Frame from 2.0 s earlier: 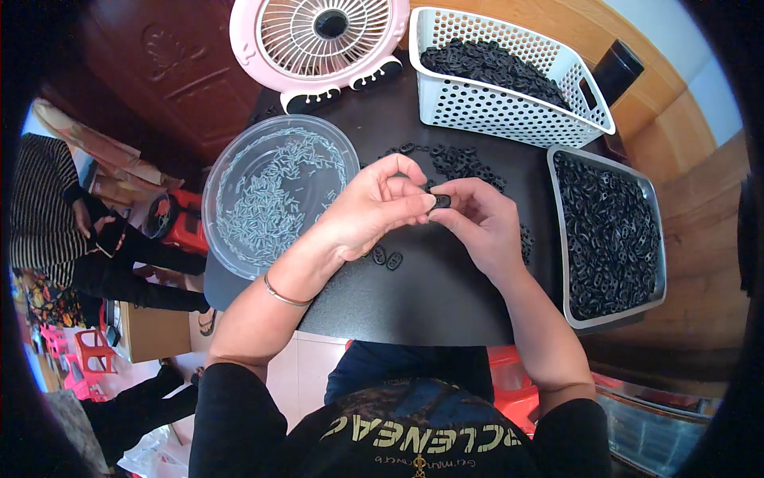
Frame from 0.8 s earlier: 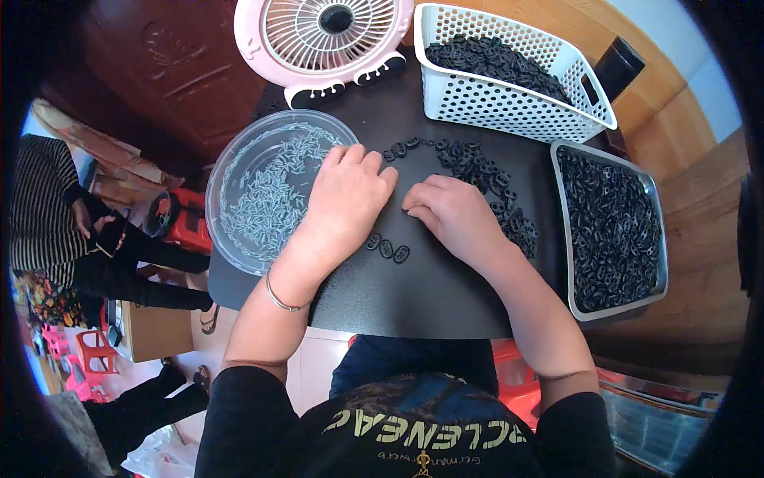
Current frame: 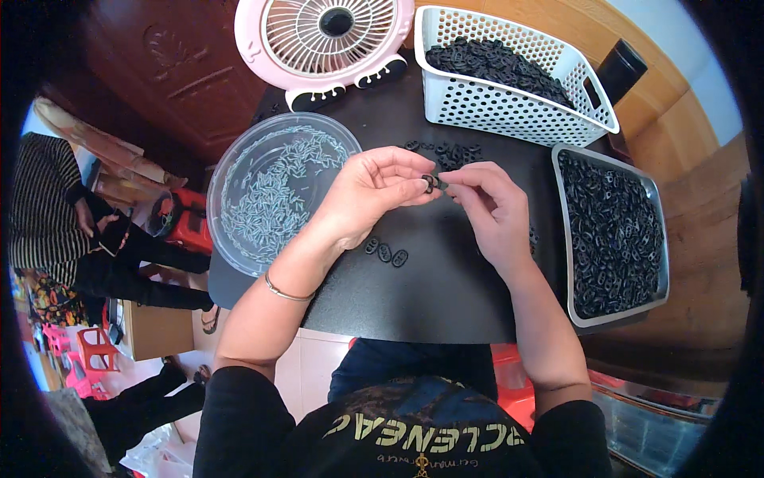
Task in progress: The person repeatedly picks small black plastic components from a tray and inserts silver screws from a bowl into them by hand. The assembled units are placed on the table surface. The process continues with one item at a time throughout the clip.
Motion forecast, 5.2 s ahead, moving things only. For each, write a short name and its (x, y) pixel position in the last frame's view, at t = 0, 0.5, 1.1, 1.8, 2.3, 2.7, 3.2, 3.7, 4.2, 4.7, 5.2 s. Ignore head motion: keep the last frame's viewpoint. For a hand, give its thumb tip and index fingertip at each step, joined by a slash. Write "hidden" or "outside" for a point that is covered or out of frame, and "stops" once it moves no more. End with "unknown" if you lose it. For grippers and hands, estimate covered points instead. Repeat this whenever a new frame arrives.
small black plastic insert: (429, 183) (433, 185) (436, 186) (437, 182) (438, 185) (440, 181) (437, 184) (413, 157) (417, 165) (425, 170) (434, 179)
small silver screw: (441, 184) (438, 186) (440, 187) (442, 183) (445, 188) (443, 181) (443, 185) (418, 159) (428, 168) hidden hidden
left hand: (423, 184)/(430, 171) (426, 184)/(432, 175) (427, 186)/(432, 176) (428, 180)/(435, 170) (429, 183)/(433, 174) (432, 183)/(436, 171) (431, 182)/(436, 173) (408, 165)/(412, 149) (422, 177)/(429, 155) (420, 169)/(430, 157) (430, 182)/(438, 168)
right hand: (456, 187)/(449, 176) (452, 193)/(451, 174) (450, 193)/(452, 179) (454, 189)/(452, 171) (453, 189)/(455, 181) (450, 187)/(450, 182) (451, 190)/(452, 182) (480, 164)/(474, 148) (465, 190)/(461, 178) (446, 196)/(441, 181) (457, 200)/(451, 182)

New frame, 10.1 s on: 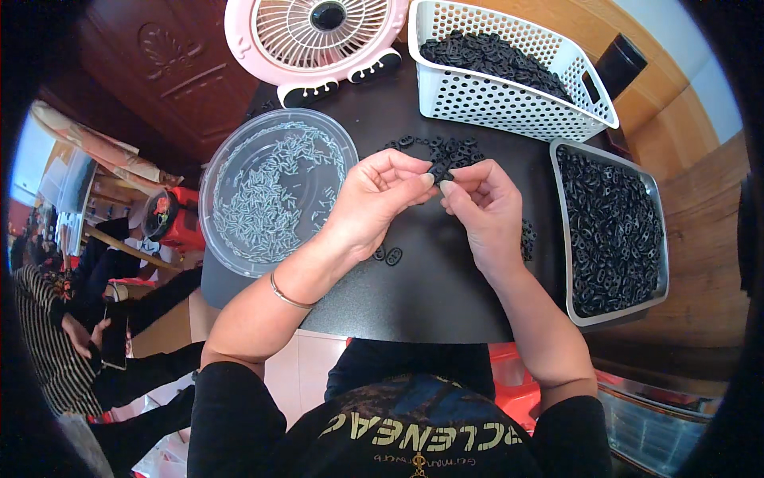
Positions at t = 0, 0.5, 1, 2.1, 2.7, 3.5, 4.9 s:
small black plastic insert: (437, 173) (436, 174) (434, 186) (432, 199) hidden hidden hidden
black oval plastic ring: (441, 173) (440, 174) (438, 185) (436, 199) hidden hidden hidden
left hand: (425, 178)/(424, 169) (423, 179)/(425, 171) (419, 181)/(421, 170) (418, 196)/(422, 165) (414, 208)/(428, 193) (407, 209)/(415, 199) (289, 191)/(291, 183)
right hand: (446, 187)/(452, 180) (444, 188)/(450, 180) (432, 203)/(436, 168) (430, 213)/(431, 184) (476, 97)/(476, 77) (472, 188)/(466, 176) (437, 203)/(435, 194)

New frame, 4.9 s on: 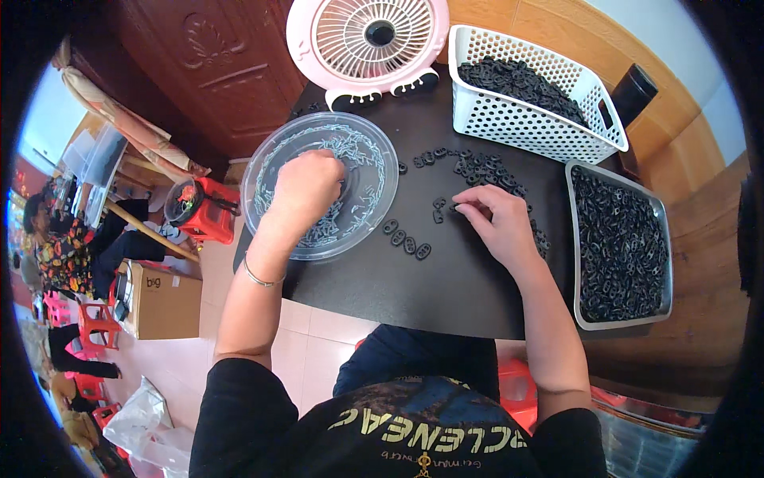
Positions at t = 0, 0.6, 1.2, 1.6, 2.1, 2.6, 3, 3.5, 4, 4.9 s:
small black plastic insert: (454, 206) (458, 219) (463, 213) (466, 209) (470, 204) (460, 185) (468, 189) stops
small silver screw: hidden (466, 180) (490, 181) (485, 182) (481, 185) (471, 190) (479, 193) stops
left hand: (331, 184)/(334, 178) (450, 187)/(447, 185) (459, 213)/(465, 200) (446, 221)/(451, 212) (463, 200)/(469, 197) (460, 188)/(467, 175) (462, 192)/(468, 181) stops
right hand: (465, 208)/(463, 199) (476, 199)/(474, 180) (494, 183)/(493, 178) (491, 184)/(491, 180) (489, 189)/(485, 182) (482, 195)/(479, 188) (486, 195)/(486, 189) (481, 198)/(483, 192) stops

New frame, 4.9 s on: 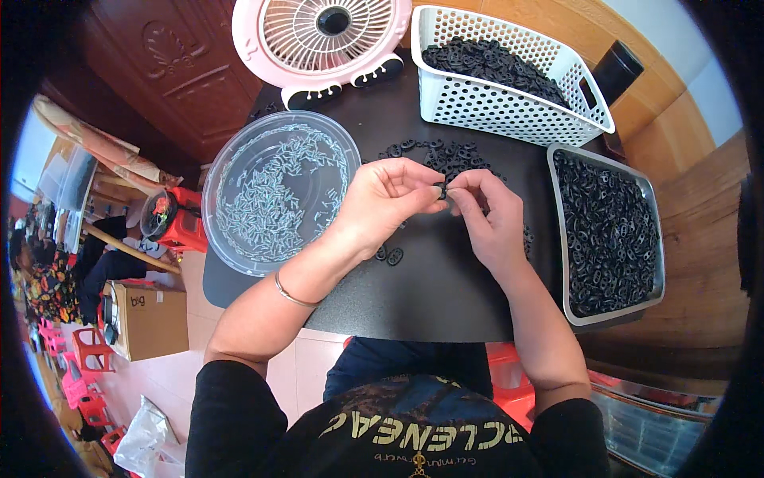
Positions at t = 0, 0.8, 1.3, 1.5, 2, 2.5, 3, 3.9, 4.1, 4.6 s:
small black plastic insert: (442, 190) (430, 174) (431, 179) (434, 180) (431, 178) (436, 184) (429, 174) (429, 174) (431, 177) (435, 179)
black oval plastic ring: hidden hidden (453, 193) (460, 178) (467, 171) (461, 171) (448, 189) (447, 186) (458, 172) (453, 174)
left hand: (435, 192)/(440, 182) (427, 179)/(434, 167) (427, 181)/(434, 169) (429, 184)/(435, 172) (427, 183)/(430, 169) (434, 187)/(434, 178) (425, 175)/(426, 166) (425, 177)/(426, 167) (428, 181)/(427, 171) (430, 184)/(429, 174)
right hand: (454, 192)/(454, 189) (474, 179)/(471, 167) (458, 198)/(458, 185) (465, 185)/(461, 171) (470, 179)/(466, 167) (471, 175)/(466, 168) (457, 196)/(454, 181) (459, 192)/(455, 174) (464, 178)/(460, 164) (460, 181)/(457, 168)

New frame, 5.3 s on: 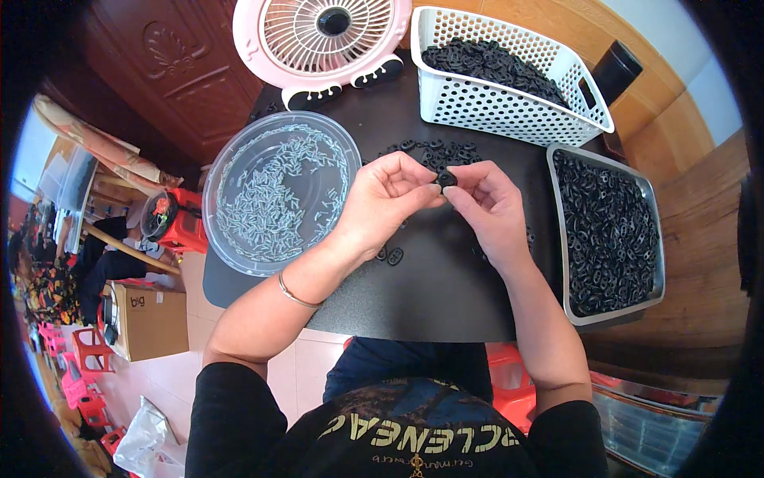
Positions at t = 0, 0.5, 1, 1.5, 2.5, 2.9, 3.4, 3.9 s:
small black plastic insert: (442, 179) (437, 180) (438, 179) (441, 177) (444, 183) (442, 183) (443, 195) (445, 201)
black oval plastic ring: (448, 178) (442, 180) (443, 179) (445, 177) (447, 183) (446, 182) (448, 195) (448, 201)
right hand: (452, 190)/(452, 175) (444, 195)/(448, 176) (447, 192)/(450, 186) (454, 187)/(458, 178) (453, 191)/(458, 185) (451, 195)/(454, 178) (436, 214)/(443, 185) (434, 217)/(443, 192)

